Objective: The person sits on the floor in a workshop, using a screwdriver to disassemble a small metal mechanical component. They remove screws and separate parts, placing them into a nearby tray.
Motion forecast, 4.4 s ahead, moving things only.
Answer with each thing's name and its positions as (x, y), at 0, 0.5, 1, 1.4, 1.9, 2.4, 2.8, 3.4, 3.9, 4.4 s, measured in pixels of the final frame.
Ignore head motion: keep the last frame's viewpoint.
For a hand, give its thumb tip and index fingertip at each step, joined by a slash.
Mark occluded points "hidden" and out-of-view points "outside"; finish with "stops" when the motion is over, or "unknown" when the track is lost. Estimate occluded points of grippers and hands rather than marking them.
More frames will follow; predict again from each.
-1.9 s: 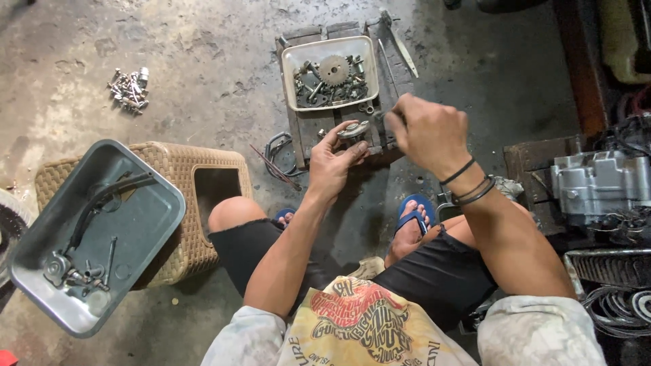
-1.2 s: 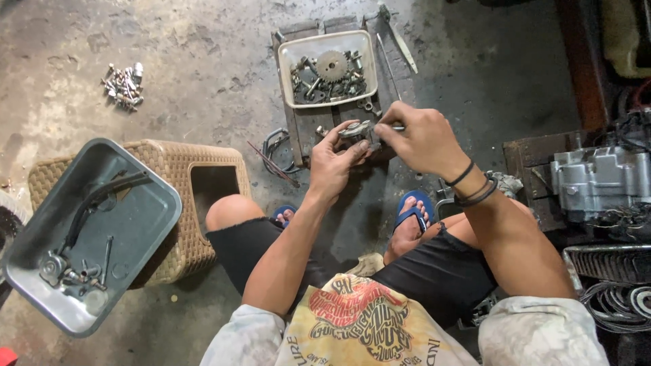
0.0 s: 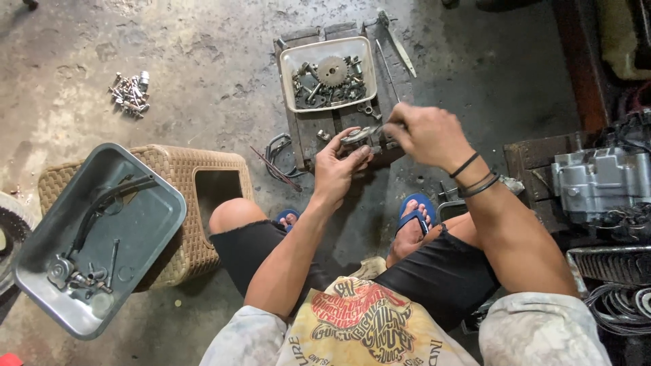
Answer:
small silver metal engine component: (356, 138) (358, 138) (356, 158) (354, 176) (352, 179) (347, 191) (349, 185) stops
small dark-tipped hand tool: (392, 127) (398, 128) (400, 140) (409, 160) (387, 171) (391, 189) (381, 189) (375, 177) (373, 188) (385, 173)
left hand: (368, 148)/(359, 129) (372, 148)/(361, 128) (368, 172)/(356, 149) (368, 189)/(355, 166) (367, 196)/(353, 169) (361, 204)/(350, 180) (362, 195)/(352, 176) (357, 195)/(346, 175) stops
right hand: (389, 130)/(394, 126) (380, 131)/(384, 126) (395, 143)/(400, 137) (402, 162)/(403, 156) (377, 172)/(378, 167) (389, 190)/(390, 183) (370, 190)/(371, 183) (372, 177)/(377, 172) (364, 189)/(365, 186) (383, 175)/(386, 170)

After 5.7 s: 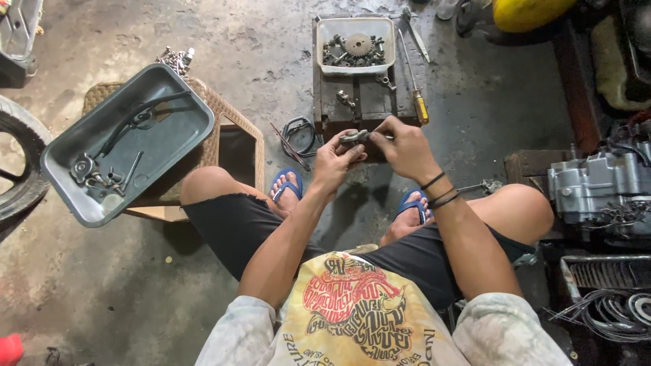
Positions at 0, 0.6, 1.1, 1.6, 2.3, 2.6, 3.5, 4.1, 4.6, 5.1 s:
right hand: (373, 136)/(375, 133) (381, 135)/(385, 131) (383, 135)/(385, 133) (379, 136)/(382, 133) (387, 135)/(391, 131) (393, 132)/(398, 129) (377, 136)/(379, 134) (379, 139)/(381, 135) (376, 136)/(378, 133) (386, 126)/(388, 126)

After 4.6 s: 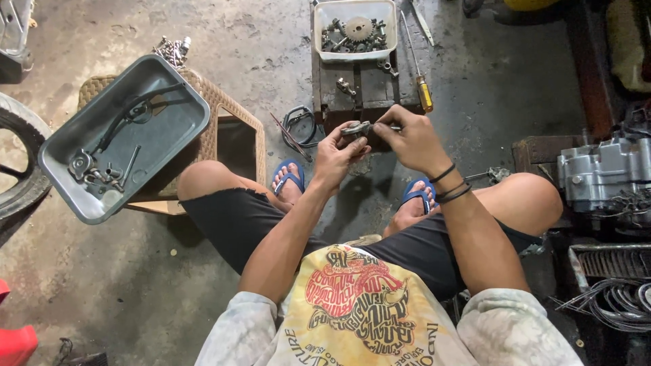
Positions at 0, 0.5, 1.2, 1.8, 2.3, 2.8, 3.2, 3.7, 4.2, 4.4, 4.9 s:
right hand: (376, 126)/(379, 123) (387, 115)/(389, 115) (374, 126)/(377, 122) (381, 118)/(384, 115) (388, 120)/(390, 115) (373, 125)/(375, 120) (380, 124)/(382, 118) (378, 121)/(379, 118) (390, 116)/(392, 113) (383, 120)/(385, 115) (376, 124)/(379, 121)

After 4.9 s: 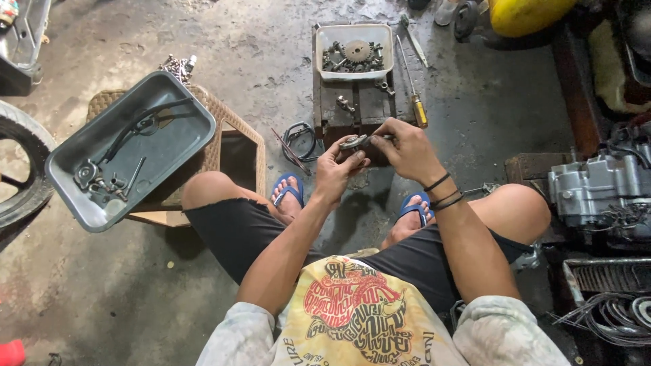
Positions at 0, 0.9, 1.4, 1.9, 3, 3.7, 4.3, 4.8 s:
right hand: (374, 138)/(376, 136) (379, 138)/(381, 133) (374, 138)/(376, 134) (384, 130)/(385, 129) (385, 131)/(388, 129) (388, 132)/(394, 129) (390, 131)/(394, 128) (382, 133)/(385, 130)

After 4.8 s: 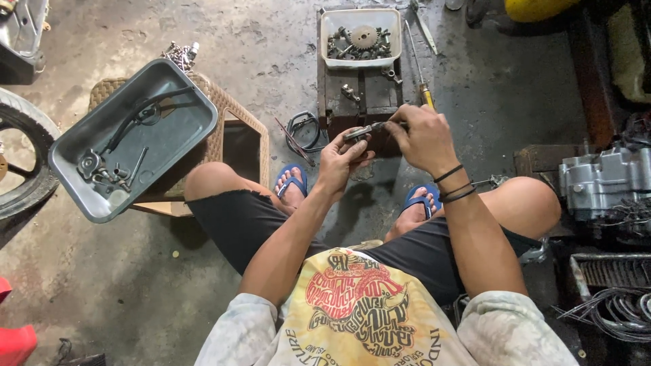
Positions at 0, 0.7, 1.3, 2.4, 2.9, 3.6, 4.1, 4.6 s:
small silver metal engine component: (357, 133) (360, 134) (361, 134) (354, 139) (354, 138) (357, 144) (366, 150) (367, 153)
small dark-tipped hand tool: (393, 125) (400, 122) (400, 117) (378, 136) (384, 129) (376, 137) (384, 137) (388, 136)
left hand: (365, 143)/(361, 129) (365, 146)/(363, 126) (371, 148)/(364, 123) (371, 150)/(354, 136) (368, 149)/(350, 137) (370, 154)/(357, 139) (375, 158)/(370, 139) (375, 157)/(371, 139)
right hand: (388, 124)/(391, 121) (398, 122)/(401, 119) (400, 117)/(402, 115) (373, 138)/(374, 134) (378, 131)/(382, 127) (371, 137)/(372, 133) (380, 137)/(381, 133) (386, 137)/(386, 134)

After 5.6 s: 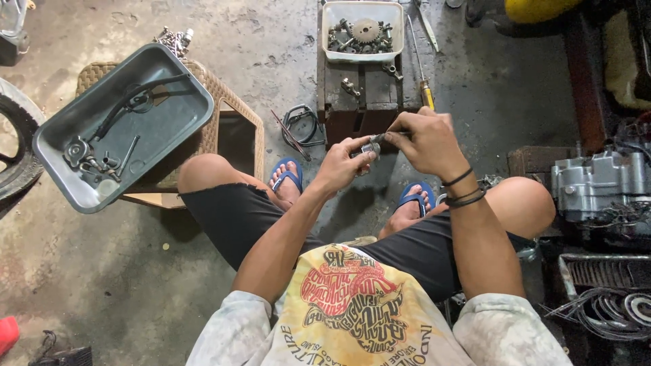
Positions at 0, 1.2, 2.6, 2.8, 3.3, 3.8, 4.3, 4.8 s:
small silver metal engine component: (368, 150) (371, 151) (372, 152) (372, 151) (373, 152) (362, 136) (352, 148) (348, 150)
small dark-tipped hand tool: (393, 135) (398, 139) (402, 128) (402, 130) (404, 131) (408, 121) (385, 134) (380, 143)
left hand: (373, 153)/(372, 136) (376, 158)/(376, 143) (381, 159)/(378, 144) (379, 158)/(377, 143) (380, 160)/(379, 144) (365, 139)/(357, 131) (344, 122)/(353, 140) (342, 121)/(353, 135)
right hand: (389, 137)/(391, 132) (392, 140)/(394, 137) (400, 128)/(404, 125) (400, 131)/(404, 128) (404, 131)/(406, 127) (406, 122)/(411, 119) (382, 132)/(382, 131) (375, 141)/(375, 138)

